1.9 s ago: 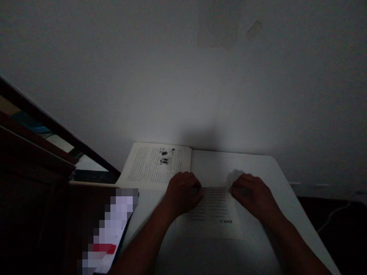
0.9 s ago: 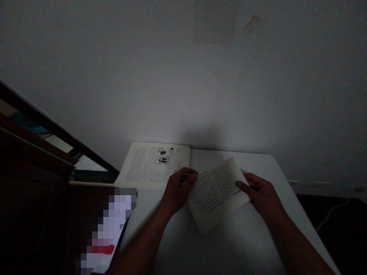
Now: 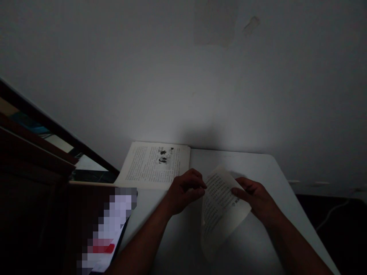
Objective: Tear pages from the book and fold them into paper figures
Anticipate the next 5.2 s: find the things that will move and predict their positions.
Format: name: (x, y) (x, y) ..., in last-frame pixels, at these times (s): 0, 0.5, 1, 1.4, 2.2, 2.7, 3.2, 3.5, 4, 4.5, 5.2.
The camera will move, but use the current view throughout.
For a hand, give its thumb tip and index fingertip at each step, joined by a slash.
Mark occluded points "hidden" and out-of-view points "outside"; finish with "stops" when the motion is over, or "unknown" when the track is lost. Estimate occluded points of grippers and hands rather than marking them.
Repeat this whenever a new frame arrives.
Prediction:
loose printed book page: (222, 204) (222, 210) (226, 201) (223, 201) (220, 219) (220, 215) (217, 214) (219, 216) (217, 220) (217, 220) (200, 229)
left hand: (205, 193)/(206, 190) (198, 181)/(203, 183) (202, 194)/(202, 191) (202, 181)/(201, 186) (207, 193)/(207, 192) (214, 194)/(213, 193) (211, 189)/(213, 193) (210, 190)/(213, 193) (209, 187)/(211, 191) (209, 187)/(210, 192) (219, 203)/(220, 214)
right hand: (233, 190)/(227, 182) (239, 185)/(234, 180) (235, 191)/(228, 184) (231, 191)/(223, 182) (226, 197)/(223, 193) (229, 191)/(229, 192) (230, 191)/(230, 192) (232, 191)/(230, 190) (234, 189)/(229, 188) (234, 187)/(227, 186) (227, 207)/(225, 205)

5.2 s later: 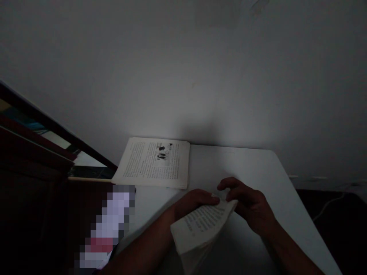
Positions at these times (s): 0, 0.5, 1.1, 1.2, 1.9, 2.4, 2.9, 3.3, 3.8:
loose printed book page: (201, 228) (215, 216) (219, 215) (220, 209) (218, 199) stops
left hand: (221, 201)/(221, 212) (207, 191)/(213, 193) (213, 198)/(212, 200) (212, 192)/(211, 195) (208, 183)/(207, 187) (208, 183)/(206, 187) (206, 182)/(204, 186) stops
right hand: (230, 205)/(228, 203) (234, 193)/(232, 192) (230, 190)/(228, 184) (233, 186)/(229, 179) (234, 182)/(231, 181) (235, 182)/(235, 192) stops

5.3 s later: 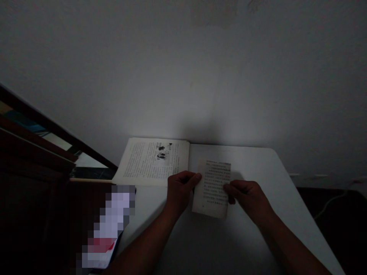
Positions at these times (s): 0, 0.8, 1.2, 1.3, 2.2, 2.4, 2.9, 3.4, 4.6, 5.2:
loose printed book page: (212, 189) (208, 182) (209, 182) (209, 182) (206, 179) (205, 177) (209, 182) (219, 197) stops
left hand: (200, 175)/(200, 180) (196, 172)/(196, 176) (196, 172)/(196, 177) (196, 172)/(197, 176) (192, 170)/(192, 174) (191, 170)/(191, 173) (196, 172)/(196, 177) (207, 183)/(207, 188) (207, 183)/(206, 188) (207, 182)/(205, 186)
right hand: (224, 186)/(228, 199) (224, 189)/(223, 199) (222, 189)/(222, 198) (222, 189)/(221, 196) (221, 193)/(223, 199) (221, 195)/(219, 198) (223, 193)/(216, 187) (232, 179)/(227, 182) (234, 179)/(229, 175) (231, 183)/(231, 186)

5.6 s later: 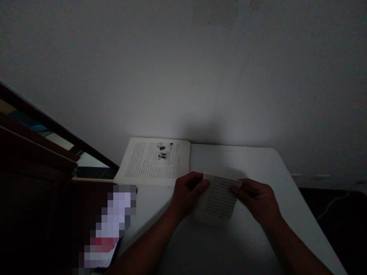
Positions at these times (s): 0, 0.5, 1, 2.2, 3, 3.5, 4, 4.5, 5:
loose printed book page: (218, 200) (217, 203) (217, 205) (214, 225) (211, 206) (212, 205) (211, 205) (212, 206) (215, 204)
left hand: (208, 182)/(209, 181) (208, 182)/(208, 188) (207, 183)/(209, 185) (217, 196)/(216, 201) (221, 187)/(218, 187) (222, 195)/(222, 192) (223, 204)/(221, 200) (232, 223)/(223, 200) (223, 201)/(223, 202)
right hand: (230, 189)/(230, 189) (230, 188)/(229, 187) (230, 189)/(229, 189) (223, 197)/(224, 200) (231, 209)/(230, 210) (232, 212)/(228, 209) (226, 192)/(224, 192) (222, 178)/(221, 179) (239, 194)/(232, 192)

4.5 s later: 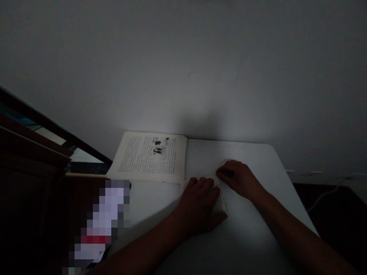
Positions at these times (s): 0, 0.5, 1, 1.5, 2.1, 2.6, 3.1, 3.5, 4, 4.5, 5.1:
loose printed book page: (206, 201) (210, 200) (210, 203) (209, 200) (209, 204) (213, 221) (212, 227) (214, 224) (212, 232) (211, 236) (245, 213)
left hand: (226, 217)/(218, 195) (218, 196)/(218, 197) (211, 177)/(208, 185) (205, 173)/(204, 180) (210, 178)/(209, 185) (220, 193)/(217, 201) (221, 198)/(214, 208) (220, 199)/(218, 206) (218, 200)/(216, 209) (219, 201)/(216, 209) (224, 197)/(230, 199)
right hand: (218, 174)/(217, 174) (234, 189)/(227, 187) (234, 186)/(227, 186) (234, 191)/(230, 187) (232, 189)/(231, 191) (224, 192)/(222, 190) (222, 194)/(223, 194) (223, 195)/(224, 199) (222, 198)/(224, 201) (223, 199)/(224, 204) (226, 193)/(215, 188)

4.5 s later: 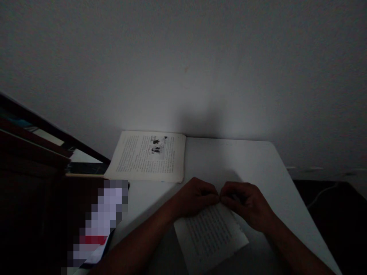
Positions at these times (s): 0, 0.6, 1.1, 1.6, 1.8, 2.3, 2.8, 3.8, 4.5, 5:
loose printed book page: (210, 236) (245, 213) (224, 214) (218, 198) (218, 198) (219, 197) stops
left hand: (218, 200)/(215, 209) (223, 197)/(229, 198) (207, 194)/(221, 193) (206, 203)/(207, 197) (206, 203)/(206, 196) (205, 203)/(205, 195) (205, 204)/(207, 195) (204, 203)/(206, 195) (211, 219)/(208, 195) (211, 217)/(207, 195)
right hand: (222, 199)/(224, 203) (225, 192)/(214, 187) (231, 192)/(226, 178) (222, 182)/(218, 172) (223, 184)/(220, 175) (207, 181)/(211, 183) (207, 179)/(210, 181) (234, 172)/(238, 175) (233, 175)/(229, 173) (230, 207)/(224, 182)

